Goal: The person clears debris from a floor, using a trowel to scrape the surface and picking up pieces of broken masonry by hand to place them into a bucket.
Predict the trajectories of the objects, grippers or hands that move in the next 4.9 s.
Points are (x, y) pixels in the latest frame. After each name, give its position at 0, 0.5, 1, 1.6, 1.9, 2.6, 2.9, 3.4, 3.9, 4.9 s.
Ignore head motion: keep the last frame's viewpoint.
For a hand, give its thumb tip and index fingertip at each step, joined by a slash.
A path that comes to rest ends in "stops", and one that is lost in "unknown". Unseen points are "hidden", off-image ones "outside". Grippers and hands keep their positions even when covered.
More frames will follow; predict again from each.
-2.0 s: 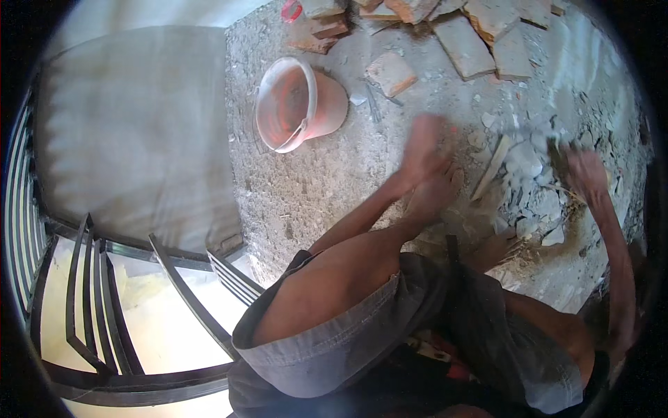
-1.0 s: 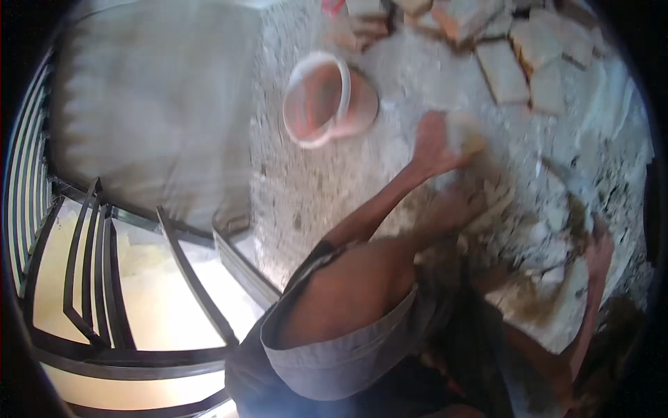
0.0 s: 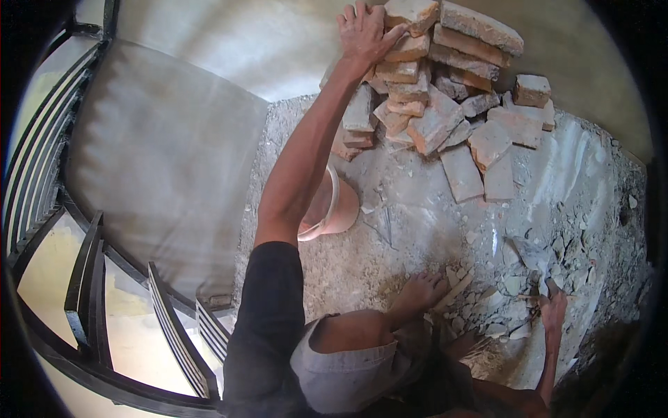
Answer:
metal trowel with wooden handle: (538, 263) (541, 252) (530, 250) (550, 271) (544, 277) (542, 277) (545, 275) (541, 274) (541, 279) (547, 278)
long red brick: (499, 178) (499, 178) (499, 178) (508, 170) (512, 173) (502, 222) (451, 142) outside hidden hidden
broken orange half brick: (490, 143) (490, 143) (490, 143) (490, 143) (490, 143) (490, 143) (490, 143) (490, 143) (490, 143) (432, 151)
left hand: (407, 26)/(385, 3) (392, 218)/(371, 200) (417, 237)/(404, 220) (491, 205)/(515, 188) (497, 193)/(516, 185) (507, 238)/(506, 197) (467, 187)/(449, 119) outside (503, 136)/(495, 99) (446, 177)/(418, 141)
right hand: (545, 299)/(551, 284) (549, 290)/(553, 271) (538, 284)/(540, 267) (547, 307)/(552, 291) (537, 316)/(540, 301) (538, 311)/(538, 298) (538, 308)/(537, 296) (536, 309)/(536, 299) (535, 312)/(539, 298) (540, 311)/(545, 297)

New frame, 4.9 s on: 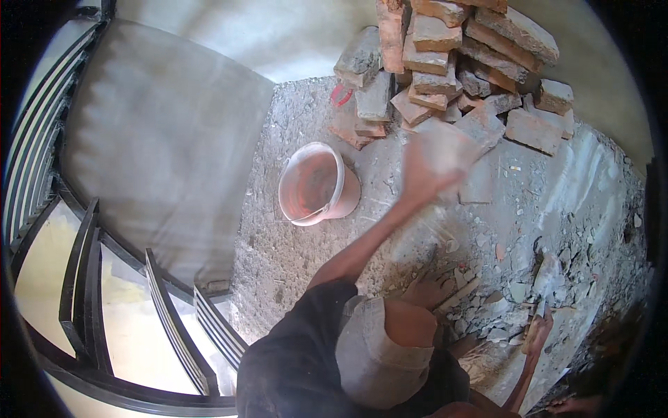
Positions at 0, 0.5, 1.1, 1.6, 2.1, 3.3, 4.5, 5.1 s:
metal trowel with wooden handle: (546, 284) (547, 284) (544, 284) (587, 275) (569, 297) (550, 310) (548, 316) (547, 316)
broken orange half brick: (447, 148) (343, 37) (363, 47) stops
flat dusty brick: (477, 183) (477, 183) (477, 183) (479, 182) (471, 193) (416, 143) (374, 17) (374, 17)
mortar-covered red brick: (480, 127) (480, 127) (480, 127) (480, 127) (480, 127) (480, 127) (480, 127) (463, 145)
heap of grey masonry rubble: (501, 308) (501, 308) (501, 308) (527, 298) (527, 293) (515, 298) stops
left hand: (460, 177)/(433, 136) (362, 36)/(322, 38) (447, 165)/(447, 131) (464, 192)/(492, 189) (462, 188)/(484, 187) (431, 163)/(403, 111) (464, 91)/(439, 49) (472, 159)/(458, 122)
right hand: (537, 317)/(542, 302) (540, 315)/(547, 304) (535, 316)/(537, 304) (569, 310)/(580, 300) (561, 325)/(568, 318) (545, 337)/(556, 328) (541, 336)/(549, 323) (541, 336)/(547, 325)

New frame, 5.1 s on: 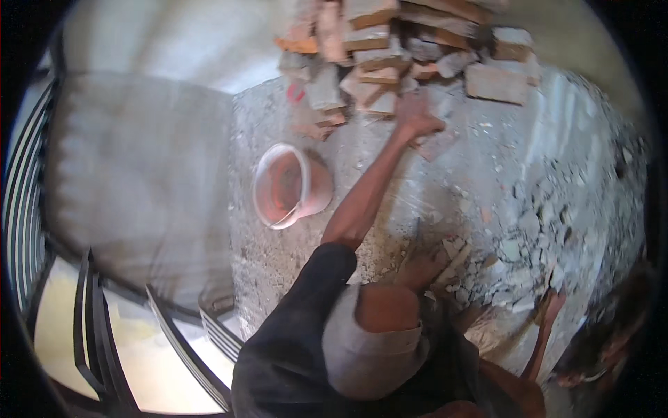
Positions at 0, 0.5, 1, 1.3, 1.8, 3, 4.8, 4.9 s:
metal trowel with wooden handle: (553, 270) (558, 267) (552, 269) (552, 270) (555, 273) (545, 237) (622, 165) (622, 158)
mortar-covered red brick: (431, 113) (426, 144) outside outside outside hidden outside outside
grey dusty brick piece: (436, 147) (436, 147) (436, 147) (436, 147) (436, 147) (443, 158) outside outside
heap of grey masonry rubble: (514, 259) (514, 259) (514, 259) (514, 259) (514, 259) (509, 260) (500, 259) (500, 259)
left hand: (443, 126)/(421, 90) (433, 168)/(406, 119) outside outside outside (440, 153)/(433, 135) (440, 201)/(448, 171) (441, 224)/(449, 200)
right hand: (551, 291)/(555, 279) (553, 288)/(559, 276) (548, 289)/(556, 276) (548, 291)/(554, 278) (547, 293)/(553, 280) (547, 268)/(554, 248) (616, 201)/(620, 195) (622, 188)/(626, 184)

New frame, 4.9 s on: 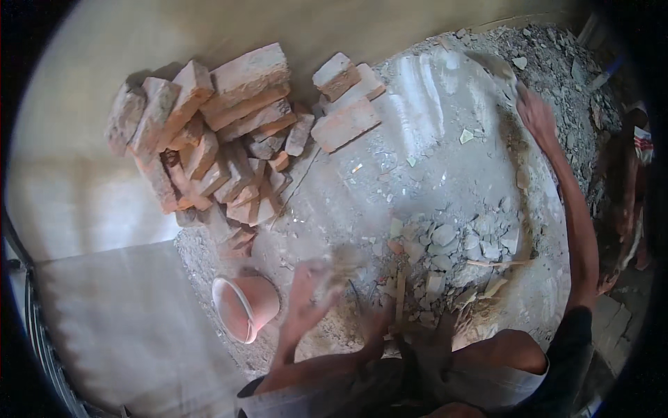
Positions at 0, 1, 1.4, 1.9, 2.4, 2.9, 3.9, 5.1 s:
metal trowel with wooden handle: (499, 73) (421, 57) (431, 57) (431, 133) (400, 182) (350, 164) (512, 213) (517, 143)
heap of grey masonry rubble: (459, 251) (459, 251) (459, 251) (459, 251) (459, 251) (459, 251) (442, 257) (447, 258)
left hand: (340, 291)/(333, 272) (350, 307)/(341, 292) (352, 310)/(343, 294) (350, 320)/(340, 306) (351, 331)/(343, 315) (351, 336)/(342, 323) (364, 310)/(360, 297) (365, 279)/(363, 271)
right hand: (519, 99)/(520, 92) (443, 75)/(444, 68) (458, 71)/(448, 59) (461, 132)/(459, 122) (435, 181)/(423, 167) (379, 162)/(371, 154) (524, 238)/(523, 222) (531, 173)/(531, 157)

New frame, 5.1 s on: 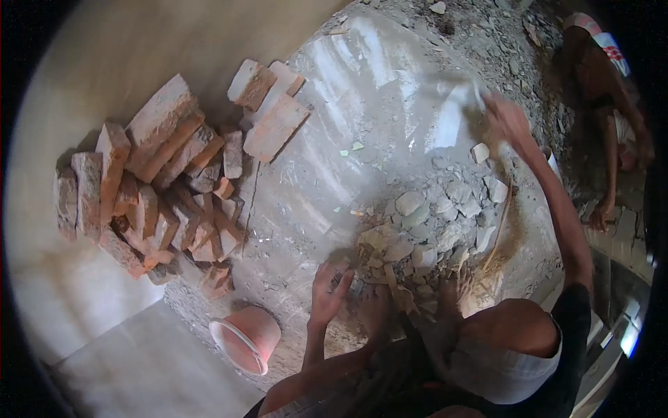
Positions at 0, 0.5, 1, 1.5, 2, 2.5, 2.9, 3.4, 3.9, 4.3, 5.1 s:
metal trowel with wooden handle: (464, 86) (488, 107) (504, 107) (553, 208) (548, 241) (506, 223) (482, 246) (511, 260) (509, 248) (549, 230) (504, 235)
heap of grey masonry rubble: (428, 219) (428, 219) (428, 219) (428, 219) (428, 219) (433, 226) (432, 237) stops
left hand: (351, 275)/(346, 268) (351, 275)/(347, 267) (377, 253)/(373, 242) (383, 248)/(381, 243) (390, 235)/(388, 230) (398, 306)/(408, 270) (407, 300)/(428, 291) (410, 301)/(426, 286) (409, 320)/(432, 312) (413, 320)/(431, 309) (417, 315)/(432, 303)
right hand: (488, 111)/(484, 95) (512, 134)/(506, 113) (517, 137)/(519, 127) (541, 238)/(550, 230) (527, 268)/(534, 263) (501, 254)/(508, 242) (486, 281)/(495, 259) (498, 282)/(497, 278) (505, 265)/(501, 265) (538, 248)/(531, 248) (505, 261)/(503, 264)

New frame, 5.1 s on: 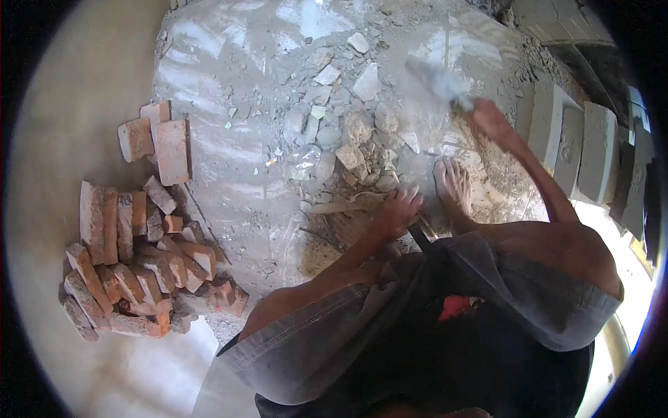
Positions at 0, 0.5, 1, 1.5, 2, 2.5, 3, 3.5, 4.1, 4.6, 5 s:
metal trowel with wooden handle: (447, 86) (455, 53) (425, 72) (471, 28) (434, 60) (455, 34) (416, 82) (416, 60) (448, 56) (453, 81) (427, 134)
left hand: (412, 215)/(419, 195) (404, 236)/(412, 215) (400, 233)/(400, 210) (401, 231)/(402, 208) (393, 232)/(398, 207) (400, 230)/(401, 205) (397, 227)/(397, 206) (395, 228)/(402, 204) (402, 226)/(402, 203) (399, 227)/(398, 205) (401, 235)/(403, 215)
right hand: (466, 109)/(468, 114) (465, 90)/(466, 83) (448, 96)/(449, 88) (469, 70)/(465, 72) (460, 83)/(457, 84) (452, 80)/(450, 80) (431, 114)/(435, 116) (434, 92)/(439, 91) (464, 84)/(461, 79) (469, 125)/(464, 110) (461, 162)/(455, 144)

